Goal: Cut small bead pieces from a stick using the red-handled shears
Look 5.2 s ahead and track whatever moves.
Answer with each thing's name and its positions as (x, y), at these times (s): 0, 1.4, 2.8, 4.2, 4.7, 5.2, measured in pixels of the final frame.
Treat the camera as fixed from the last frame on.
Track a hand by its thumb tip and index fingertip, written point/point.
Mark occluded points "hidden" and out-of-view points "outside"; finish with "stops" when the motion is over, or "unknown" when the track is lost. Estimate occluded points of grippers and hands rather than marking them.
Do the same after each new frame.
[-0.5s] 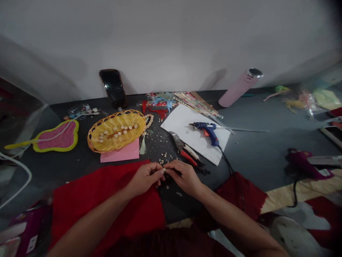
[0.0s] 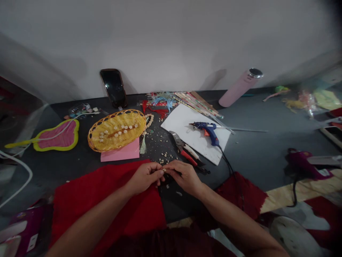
red-handled shears: (183, 148) (183, 148) (183, 151) (181, 151) (174, 153) (172, 155)
small pale wooden bead piece: (164, 169) (164, 168) (163, 167) (152, 142) (153, 143) (154, 145)
left hand: (165, 171)/(164, 176) (165, 171)/(163, 175) (163, 170)/(164, 171) (153, 147)/(154, 145) (154, 147)/(156, 146) (155, 148)/(156, 149)
right hand: (168, 171)/(162, 169) (169, 169)/(163, 167) (192, 165)/(188, 159) (185, 159)/(180, 153) (185, 161)/(176, 154) (182, 162)/(174, 156)

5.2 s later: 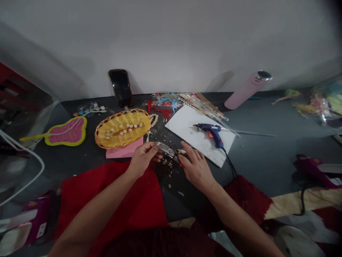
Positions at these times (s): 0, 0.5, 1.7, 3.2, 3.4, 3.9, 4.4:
red-handled shears: (176, 155) (174, 156) (177, 159) stops
small pale wooden bead piece: (158, 144) (158, 145) (159, 150) (158, 153) stops
left hand: (159, 147)/(160, 149) (159, 148)/(160, 151) (160, 153)/(160, 156) (160, 156)/(158, 159) (160, 156)/(158, 159) (161, 158)/(159, 162) (161, 156)/(160, 157)

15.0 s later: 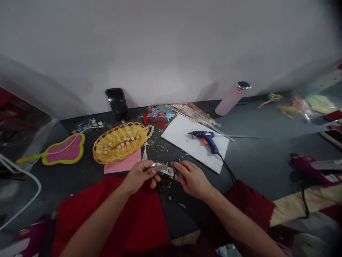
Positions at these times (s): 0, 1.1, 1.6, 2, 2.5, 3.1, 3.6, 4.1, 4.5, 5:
red-handled shears: (175, 174) (180, 165) (176, 163) (177, 161) (172, 167) stops
small pale wooden bead piece: (153, 166) (159, 161) (157, 158) (158, 160) (153, 162) stops
left hand: (156, 169)/(156, 172) (155, 163)/(159, 162) (154, 162)/(158, 160) (155, 166)/(157, 161) (157, 168)/(155, 161) (158, 165)/(155, 161) (157, 164)/(155, 159) (158, 165)/(156, 161) stops
right hand: (183, 177)/(172, 163) (187, 171)/(178, 156) (184, 170)/(175, 155) (183, 169)/(176, 154) (182, 173)/(173, 158) (183, 173)/(173, 158) (182, 172)/(175, 164) stops

